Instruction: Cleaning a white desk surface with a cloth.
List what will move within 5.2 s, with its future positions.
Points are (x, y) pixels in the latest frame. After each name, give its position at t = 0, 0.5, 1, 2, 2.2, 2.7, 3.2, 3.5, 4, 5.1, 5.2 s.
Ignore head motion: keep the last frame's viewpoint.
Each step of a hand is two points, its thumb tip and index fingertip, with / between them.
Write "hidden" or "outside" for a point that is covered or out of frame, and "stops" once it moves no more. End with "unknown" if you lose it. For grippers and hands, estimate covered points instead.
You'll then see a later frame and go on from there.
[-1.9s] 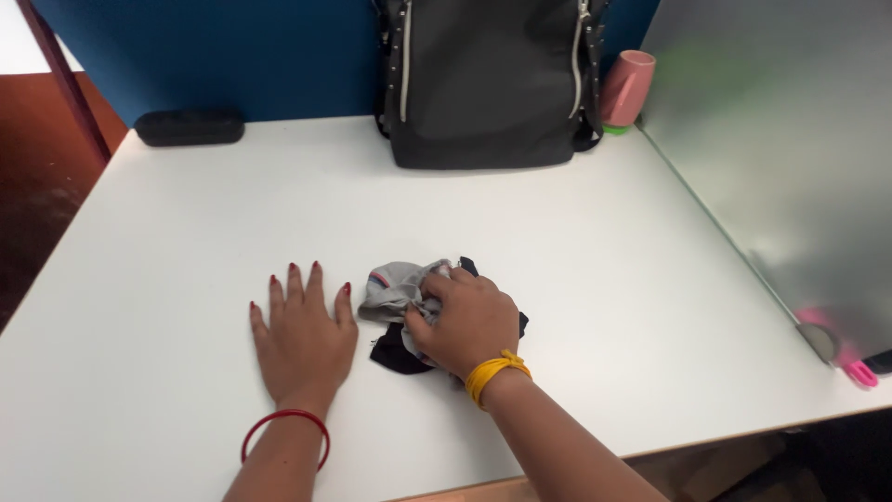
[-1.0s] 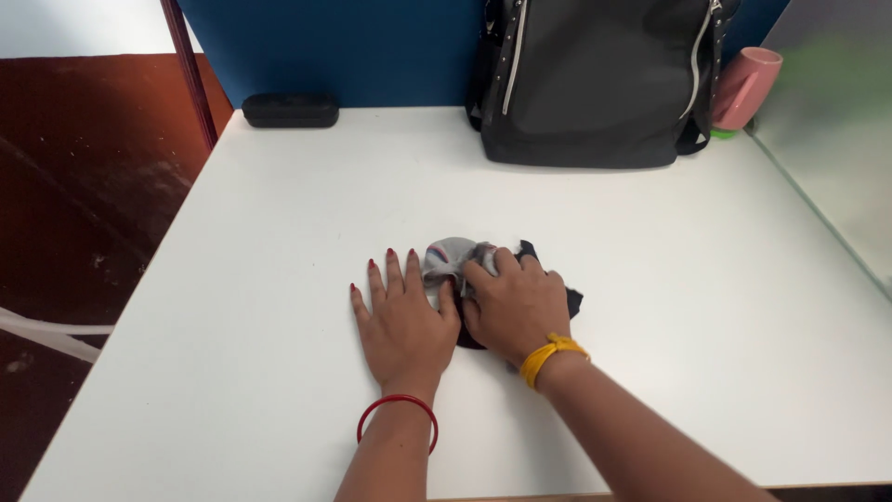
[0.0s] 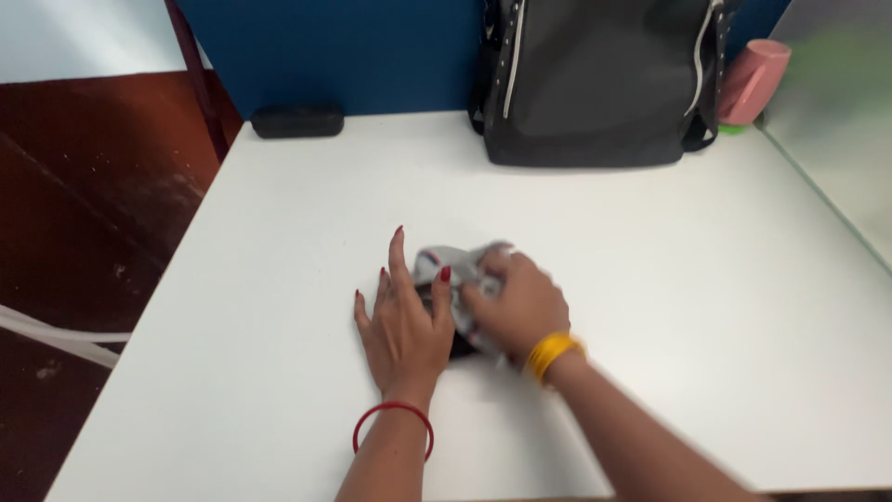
grey and black cloth: (471, 298) (728, 248) (651, 305) (663, 319) (697, 343) (743, 329) (821, 335) (856, 353) (754, 333) (475, 326) (457, 324)
left hand: (441, 274)/(393, 231) (461, 279)/(411, 231) (469, 289)/(419, 252) (650, 283)/(619, 238) (653, 279)/(617, 229) (688, 303)/(676, 269) (785, 315)/(763, 281) (800, 305)/(771, 279) (626, 337)/(614, 292) (251, 360)/(234, 333) (177, 371)/(158, 348)
right hand: (467, 284)/(484, 263) (745, 224)/(747, 226) (648, 289)/(671, 267) (660, 291)/(686, 273) (698, 286)/(708, 280) (723, 303)/(738, 275) (798, 318)/(809, 293) (838, 324)/(867, 311) (739, 312)/(760, 297) (448, 309)/(474, 287) (439, 311)/(467, 292)

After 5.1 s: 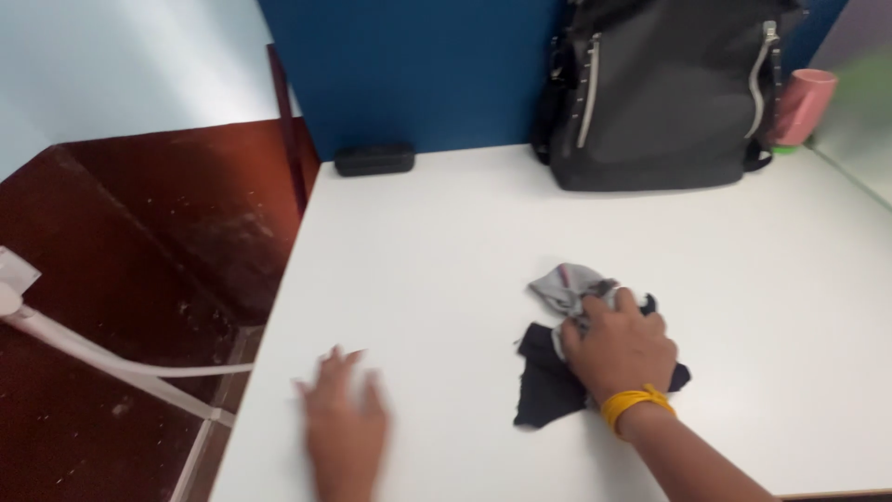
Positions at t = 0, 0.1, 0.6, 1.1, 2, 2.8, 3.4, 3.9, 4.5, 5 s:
grey and black cloth: (585, 343) (566, 341) (355, 396) (354, 420) (307, 376) (449, 295) (379, 289) (371, 245) (364, 216) (332, 204)
left hand: (372, 379)/(354, 354) (304, 391)/(284, 370) (272, 402)/(250, 378) (278, 399)/(257, 366) (167, 404)/(200, 385) (316, 384)/(236, 324) (302, 357)/(242, 322) (279, 299)/(263, 325) (286, 316)/(271, 335) (286, 319)/(273, 335)
right hand: (559, 327)/(580, 306) (549, 329)/(571, 310) (339, 378)/(355, 365) (333, 415)/(342, 393) (309, 374)/(321, 338) (415, 297)/(461, 285) (352, 262)/(391, 256) (358, 248)/(369, 230) (349, 215)/(362, 197) (321, 207)/(332, 185)

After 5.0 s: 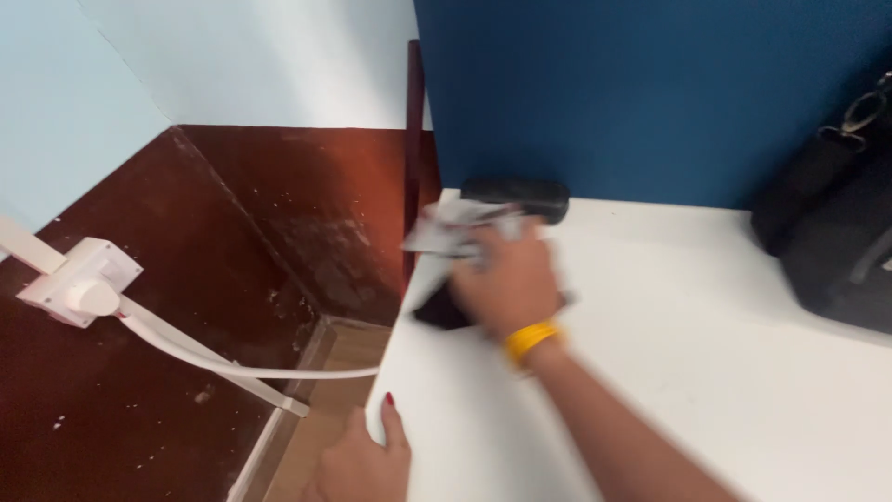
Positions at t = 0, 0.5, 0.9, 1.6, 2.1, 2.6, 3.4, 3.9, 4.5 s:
grey and black cloth: (474, 265) (322, 364) (444, 321) (381, 352) (415, 411) (607, 440) outside outside outside
left hand: (390, 405)/(369, 413) (360, 438)/(342, 429) (377, 407)/(355, 409) (381, 408)/(358, 416) (379, 411)/(361, 420) (403, 394)/(377, 406) unknown
right hand: (460, 269)/(476, 236) (324, 378)/(327, 337) (415, 333)/(442, 286) (389, 351)/(400, 311) (404, 429)/(418, 380) (624, 419)/(619, 375) outside outside outside

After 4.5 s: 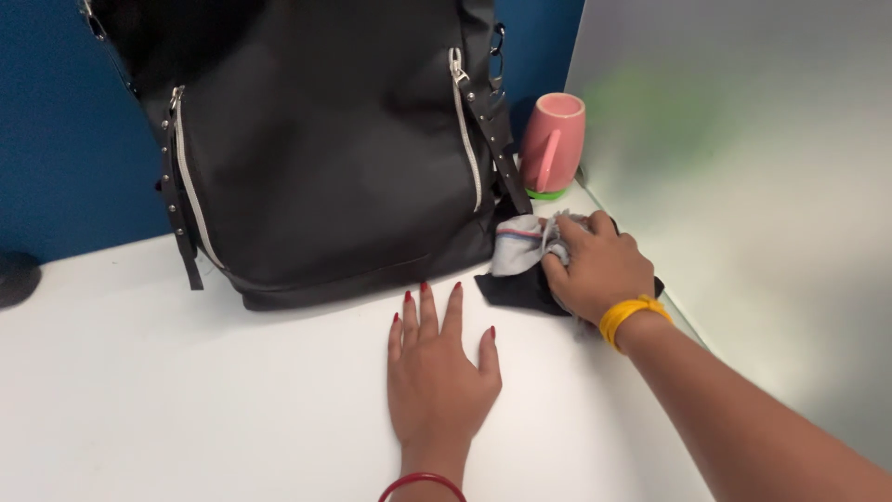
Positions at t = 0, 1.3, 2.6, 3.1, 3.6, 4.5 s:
grey and black cloth: (551, 268) (425, 414) outside outside outside outside
left hand: (485, 332)/(452, 281) outside outside outside outside outside
right hand: (552, 256)/(560, 218) (408, 424)/(440, 379) outside outside outside outside

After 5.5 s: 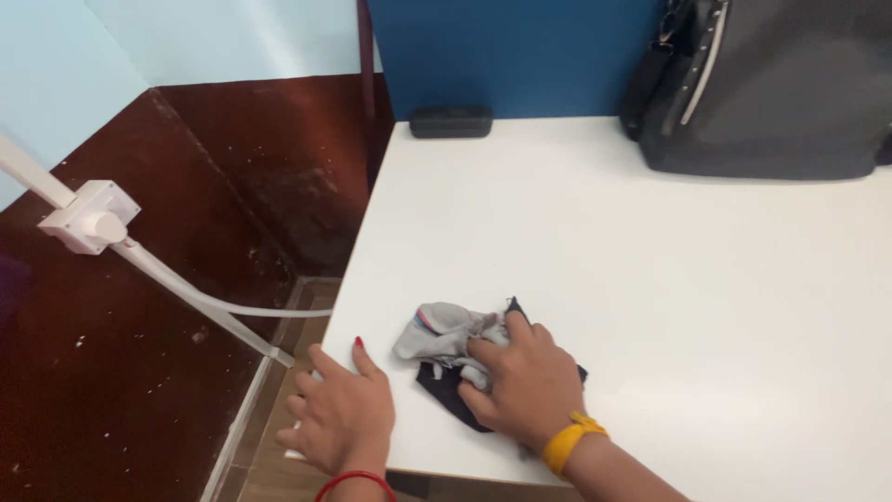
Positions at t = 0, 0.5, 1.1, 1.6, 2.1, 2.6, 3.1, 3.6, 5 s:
grey and black cloth: (474, 363) (545, 343) (673, 305) (609, 345) (621, 340) (776, 292) (793, 310) (802, 307) (815, 325)
left hand: (357, 349)/(311, 354) (364, 354)/(316, 362) (363, 351)/(315, 358) (361, 349)/(310, 353) (593, 321)/(572, 292) (747, 285)/(687, 238) (727, 291)/(683, 252) (725, 295)/(683, 251) (725, 308)/(715, 256)
right hand: (465, 385)/(467, 344) (544, 360)/(547, 322) (641, 321)/(659, 291) (602, 363)/(609, 317) (612, 380)/(607, 329) (752, 313)/(763, 274) (779, 335)/(790, 288) outside (800, 330)/(783, 286)

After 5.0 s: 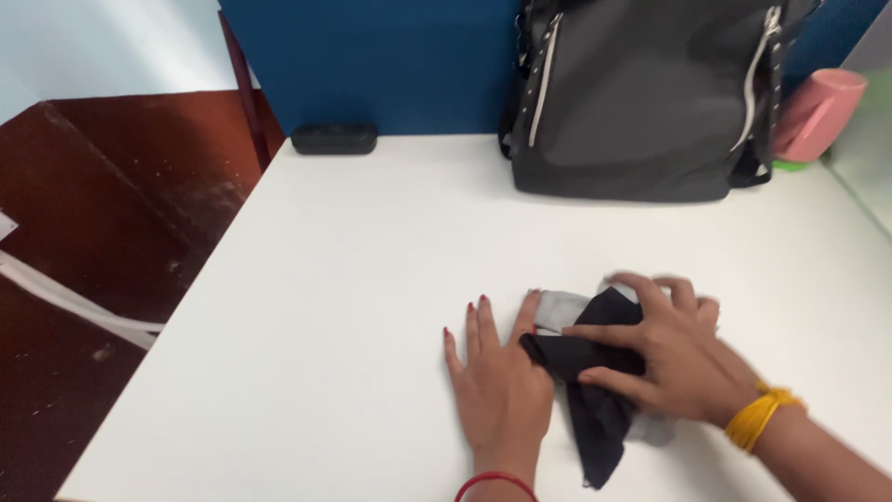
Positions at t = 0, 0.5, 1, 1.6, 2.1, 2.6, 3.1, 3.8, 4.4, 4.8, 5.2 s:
grey and black cloth: (602, 363) (589, 335) (801, 294) (866, 310) (689, 346) outside (633, 372) (678, 375) (632, 328) (571, 309) (562, 311)
left hand: (528, 344)/(525, 290) (530, 348)/(491, 297) (521, 334)/(495, 297) (527, 339)/(491, 296) (535, 342)/(497, 300) (537, 345)/(496, 305) (533, 345)/(496, 302) (543, 341)/(494, 307) (546, 334)/(489, 297) (529, 326)/(486, 297) (473, 353)/(445, 310)
right hand: (587, 368)/(579, 322) (547, 347)/(536, 299) (742, 294)/(779, 265) (800, 308)/(825, 280) (641, 340)/(674, 301) (823, 367)/(862, 342) (596, 365)/(623, 329) (631, 384)/(646, 330) (587, 343)/(606, 297) (527, 322)/(536, 275) (520, 317)/(544, 276)

